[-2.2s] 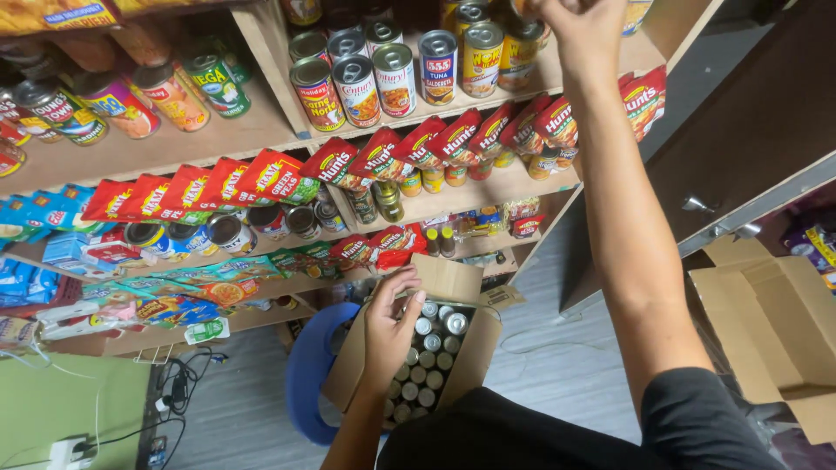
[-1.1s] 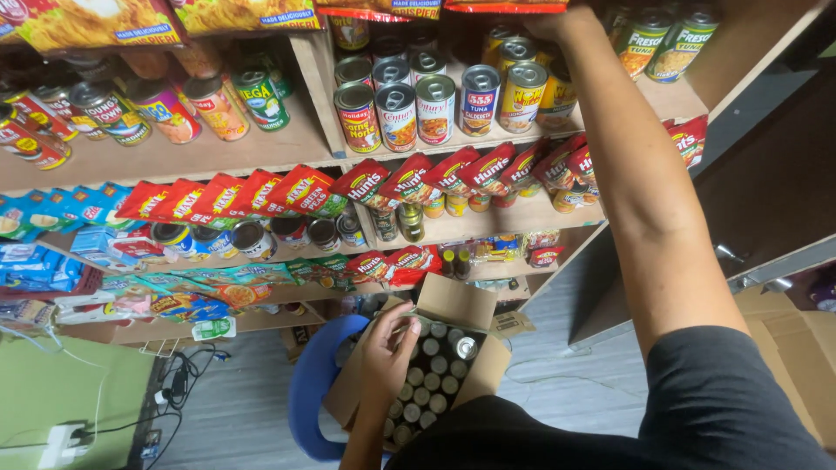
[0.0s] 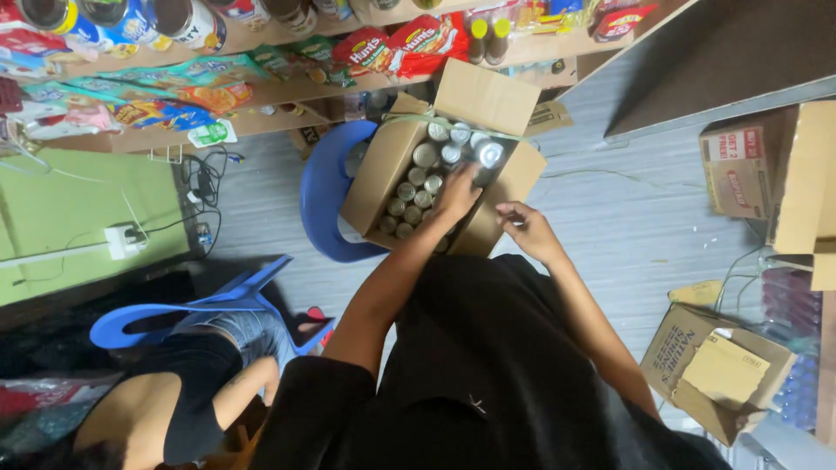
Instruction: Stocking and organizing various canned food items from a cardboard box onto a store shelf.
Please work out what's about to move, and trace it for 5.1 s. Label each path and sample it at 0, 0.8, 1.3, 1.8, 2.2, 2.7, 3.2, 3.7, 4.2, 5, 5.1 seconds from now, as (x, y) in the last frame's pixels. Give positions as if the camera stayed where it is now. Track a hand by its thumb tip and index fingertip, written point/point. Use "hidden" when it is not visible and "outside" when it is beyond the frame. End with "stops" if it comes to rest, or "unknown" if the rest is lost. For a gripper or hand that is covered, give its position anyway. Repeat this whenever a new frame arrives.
blue, white and yellow milk can: hidden (494, 156) (448, 164) (453, 161) (453, 169) (459, 148) (461, 161) (446, 148) (402, 88) outside outside
left hand: (479, 189)/(481, 163) (491, 166)/(497, 141) (434, 188)/(420, 131) outside outside (405, 120)/(401, 83) (433, 193)/(427, 147) (424, 176)/(411, 139) (396, 126)/(366, 86) outside outside
right hand: (499, 221)/(498, 208) (504, 227)/(502, 214) (430, 192)/(445, 140) (418, 194)/(438, 140) (422, 198)/(437, 149) (434, 179)/(449, 135) (483, 145)/(429, 174) (464, 144)/(418, 156) (453, 142)/(424, 136) (454, 165)/(433, 161) (456, 166)/(438, 163)

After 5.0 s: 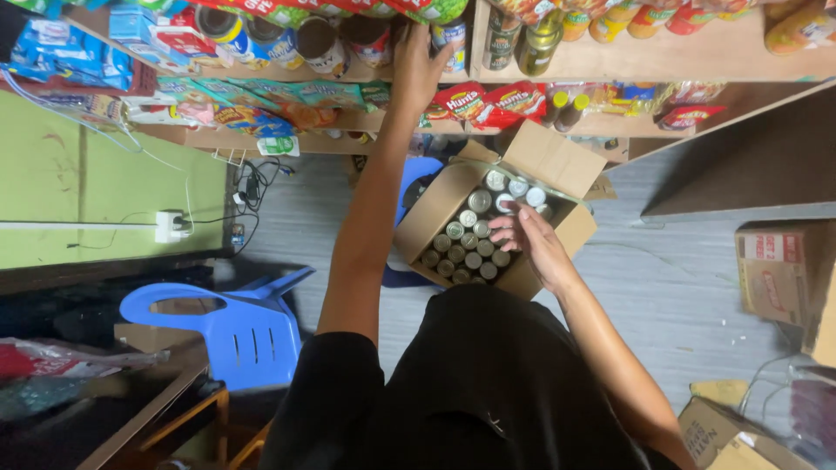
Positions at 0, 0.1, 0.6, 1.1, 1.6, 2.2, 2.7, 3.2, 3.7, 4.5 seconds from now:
blue, white and yellow milk can: (448, 35) (445, 32) (437, 43) (429, 52) (421, 62) stops
wide yellow pull-tab can: hidden hidden hidden hidden hidden (481, 196) (461, 226) (431, 234) (423, 225) (493, 185)
wide yellow pull-tab can: hidden hidden hidden hidden hidden (468, 201) (449, 240) (411, 257) (410, 254) (460, 222)
left hand: (455, 44)/(435, 12) (449, 46)/(426, 18) (484, 232)/(477, 217) (468, 257)/(458, 239) (457, 261)/(449, 250) (454, 244)/(443, 235) (441, 238)/(436, 226) (382, 264)/(395, 245) (404, 255)/(394, 232) (463, 217)/(455, 195)
right hand: (524, 209)/(501, 204) (524, 211)/(504, 206) (531, 247)/(528, 239) (491, 242)/(491, 224) (485, 203)/(480, 186) (484, 210)/(484, 181) (467, 240)/(457, 212) (438, 232)/(423, 216) (432, 237)/(410, 197) (502, 208)/(498, 158)

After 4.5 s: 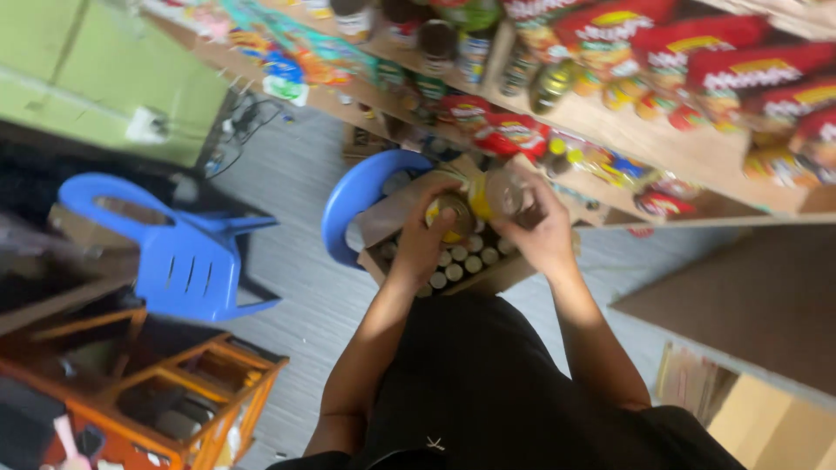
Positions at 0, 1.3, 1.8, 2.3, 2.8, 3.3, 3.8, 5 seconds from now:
wide yellow pull-tab can: (498, 195) (759, 143) (749, 144) stops
wide yellow pull-tab can: (449, 217) (528, 246) (523, 233) (531, 232) (520, 239) (538, 223) (723, 155) (760, 139)
left hand: (455, 213)/(457, 188) (531, 261)/(529, 216) (526, 240)/(524, 205) (535, 266)/(513, 212) (512, 260)/(494, 210) (543, 250)/(530, 195) (559, 234)/(555, 192) (519, 233)/(519, 207)
right hand: (497, 221)/(515, 170) (737, 163)/(756, 154) (573, 238)/(578, 211) (537, 260)/(543, 210) (531, 266)/(528, 210) (549, 251)/(553, 193) (702, 172)/(743, 150) (763, 167)/(767, 158)

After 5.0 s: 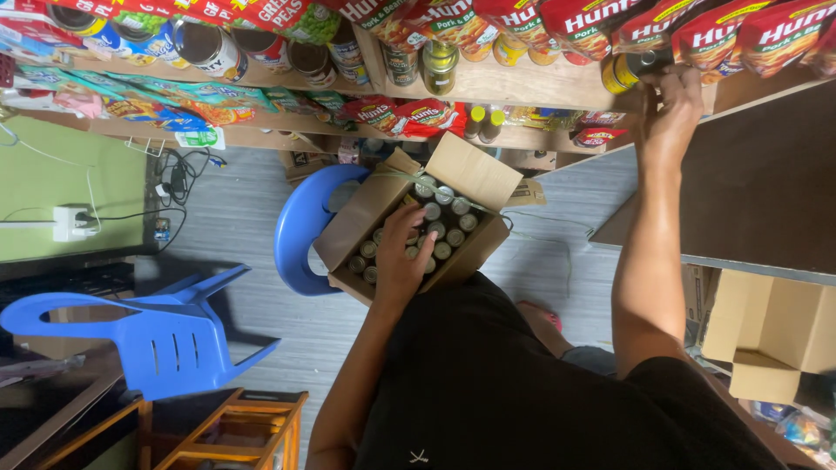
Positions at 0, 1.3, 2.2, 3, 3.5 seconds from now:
left hand: (435, 235)/(425, 211) (372, 271)/(370, 254) (357, 230)/(357, 220) (369, 208)/(357, 187) (376, 215)/(358, 176)
right hand: (648, 92)/(648, 83) (400, 242)/(398, 234) (384, 232)/(368, 207) (369, 214)/(366, 184) (375, 212)/(367, 187)

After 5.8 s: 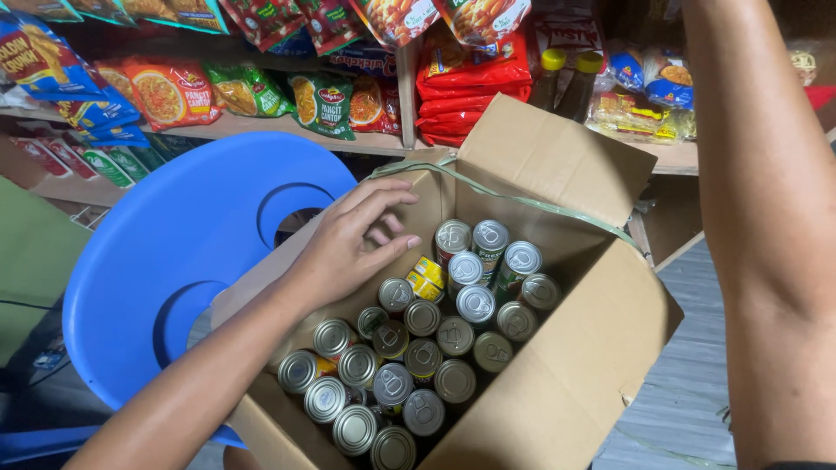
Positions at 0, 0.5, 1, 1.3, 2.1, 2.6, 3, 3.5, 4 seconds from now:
small red pull-tab can: (452, 240) (452, 240) (452, 240) (452, 240) (452, 240) (452, 240) (440, 253) (426, 268) (420, 279)
left hand: (413, 241)/(414, 201) (417, 243)/(420, 203) (416, 264)/(430, 240) (394, 318)/(411, 294) (378, 315)/(393, 292) (393, 297)/(410, 284) (397, 301)/(412, 272) (418, 288)/(432, 235) (403, 296)/(410, 250)

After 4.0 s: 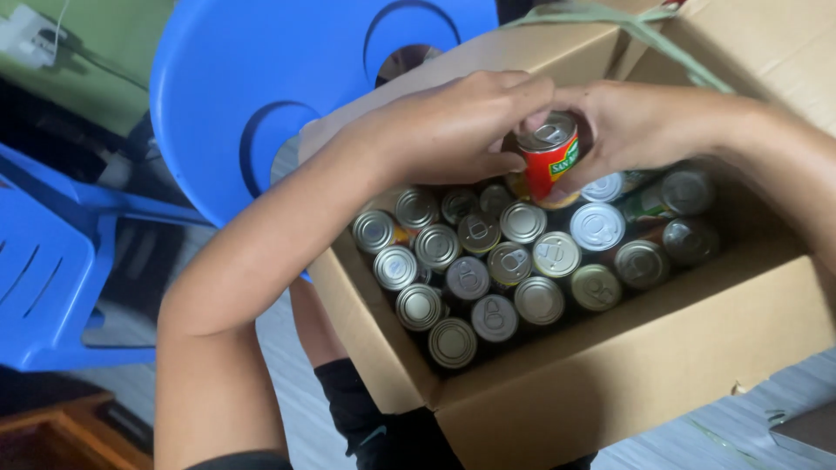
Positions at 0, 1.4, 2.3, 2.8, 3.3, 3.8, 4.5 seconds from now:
small red pull-tab can: (550, 154) (559, 101) hidden hidden hidden hidden hidden
left hand: (518, 169)/(551, 113) (399, 248)/(411, 239) unknown
right hand: (546, 207)/(522, 139) (525, 194)/(515, 123) unknown

